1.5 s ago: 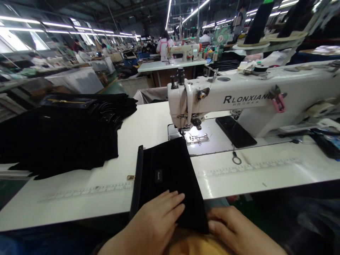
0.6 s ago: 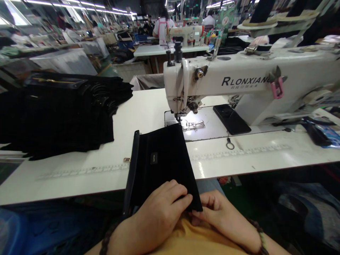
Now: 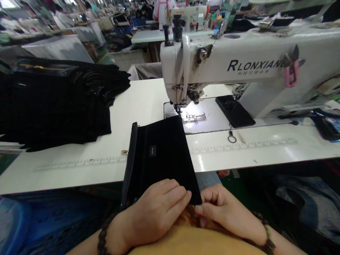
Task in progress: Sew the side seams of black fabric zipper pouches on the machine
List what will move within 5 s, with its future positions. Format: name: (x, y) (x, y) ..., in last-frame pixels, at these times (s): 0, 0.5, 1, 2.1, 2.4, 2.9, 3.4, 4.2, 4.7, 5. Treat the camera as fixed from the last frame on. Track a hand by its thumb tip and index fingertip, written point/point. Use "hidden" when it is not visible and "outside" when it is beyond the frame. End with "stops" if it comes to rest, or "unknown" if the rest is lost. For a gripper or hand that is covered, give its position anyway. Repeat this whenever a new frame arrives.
black fabric zipper pouch: (160, 160) (158, 159) (158, 149) (157, 113) (157, 106) (154, 99) (156, 99) (150, 107) (147, 146) (147, 146)
left hand: (187, 206)/(192, 197) (186, 206)/(193, 196) (182, 188)/(185, 186) (174, 135)/(176, 139) (174, 126)/(176, 127) (172, 115)/(175, 117) (157, 106)/(157, 106) (151, 118)/(154, 111) (170, 182)/(177, 157) (169, 168)/(175, 158)
right hand: (193, 209)/(205, 225) (215, 206)/(198, 200) (202, 182)/(196, 192) (184, 133)/(183, 138) (185, 128)/(180, 126) (185, 126)/(181, 125) (182, 125)/(181, 127) (196, 100)/(200, 107) (188, 148)/(181, 142) (188, 161)/(180, 153)

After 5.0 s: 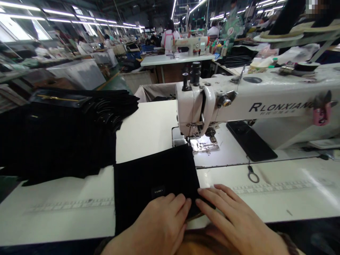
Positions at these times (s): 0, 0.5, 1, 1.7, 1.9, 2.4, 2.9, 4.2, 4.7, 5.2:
black fabric zipper pouch: (157, 188) (160, 186) (160, 171) (159, 145) (160, 150) (160, 146) (160, 140) hidden hidden hidden
black fabric zipper pouch: (41, 124) (41, 124) (41, 124) (41, 124) (41, 124) (41, 124) (41, 124) (41, 124) (41, 124) outside
left hand: (184, 221)/(190, 205) (194, 215)/(203, 198) (188, 194)/(195, 183) (180, 150)/(186, 150) (183, 161)/(189, 155) (182, 164)/(188, 154) (182, 155)/(188, 149) unknown
right hand: (210, 221)/(198, 204) (227, 219)/(203, 208) (206, 188)/(195, 187) (198, 151)/(200, 145) (204, 159)/(212, 167) (195, 163)/(194, 155) (196, 156)/(193, 147) unknown

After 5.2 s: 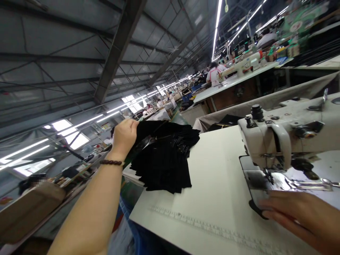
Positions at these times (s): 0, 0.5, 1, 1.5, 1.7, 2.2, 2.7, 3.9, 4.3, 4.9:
black fabric zipper pouch: (141, 136) (208, 216) outside (230, 251) (236, 246) (236, 243) (241, 253) (244, 250) (245, 253) (230, 196)
left hand: (137, 124)/(137, 129) outside/(214, 232) (167, 254)/(171, 223) unknown

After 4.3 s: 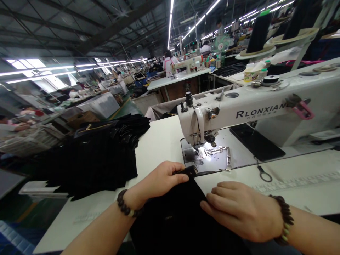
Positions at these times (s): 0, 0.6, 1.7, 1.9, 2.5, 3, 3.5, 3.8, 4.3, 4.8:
black fabric zipper pouch: (176, 215) (174, 173) (178, 176) (178, 177) (178, 176) (175, 175) (174, 171) (174, 169) (173, 165) (173, 165)
left hand: (188, 179)/(189, 183) (190, 142)/(189, 139) unknown
right hand: (214, 213)/(203, 212) (196, 160)/(197, 164) (204, 169)/(200, 169) (204, 169)/(200, 168) (205, 168)/(199, 167) (206, 172)/(199, 170) (205, 168)/(201, 167) (205, 165)/(201, 165) (223, 162)/(222, 161) (207, 162)/(211, 160)

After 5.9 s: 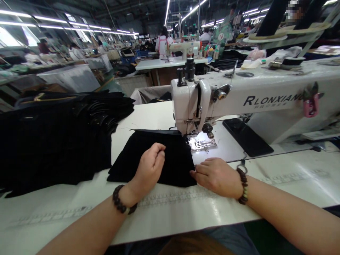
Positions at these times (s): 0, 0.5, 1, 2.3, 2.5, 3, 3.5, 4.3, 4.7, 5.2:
black fabric zipper pouch: (157, 157) (158, 159) (157, 159) (157, 156) (157, 148) (156, 135) (155, 130) (148, 184) (167, 193) (167, 190)
left hand: (162, 151)/(166, 152) (185, 176)/(194, 168) (190, 183)/(195, 177) (183, 187)/(192, 181) (181, 174)/(190, 170) (179, 153)/(186, 151) (180, 145)/(183, 144) (163, 163)/(172, 153) (180, 185)/(187, 165) (179, 186)/(185, 167)
right hand: (195, 176)/(192, 175) (199, 184)/(204, 189) (205, 189)/(208, 194) (205, 189)/(199, 190) (201, 180)/(193, 176) (197, 166)/(191, 155) (197, 166)/(192, 156) (197, 164)/(191, 155) (197, 165)/(192, 157) (197, 168)/(194, 162)

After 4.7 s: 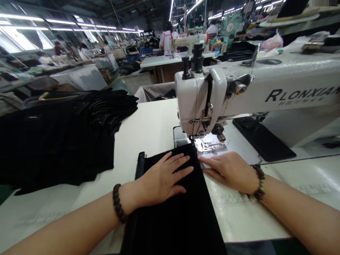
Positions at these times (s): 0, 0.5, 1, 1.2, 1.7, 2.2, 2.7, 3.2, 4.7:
black fabric zipper pouch: (171, 200) (171, 196) (171, 200) (170, 204) (178, 209) (168, 218) (168, 215) (168, 218) (168, 228)
left hand: (185, 191)/(193, 169) (184, 192)/(191, 171) (186, 197)/(192, 172) outside/(206, 212) outside/(221, 252) outside/(193, 238) outside outside outside
right hand: (204, 169)/(198, 160) (204, 172)/(200, 165) (205, 172)/(203, 167) (210, 188)/(206, 187) (217, 194)/(215, 199) (224, 216)/(205, 207) outside outside outside

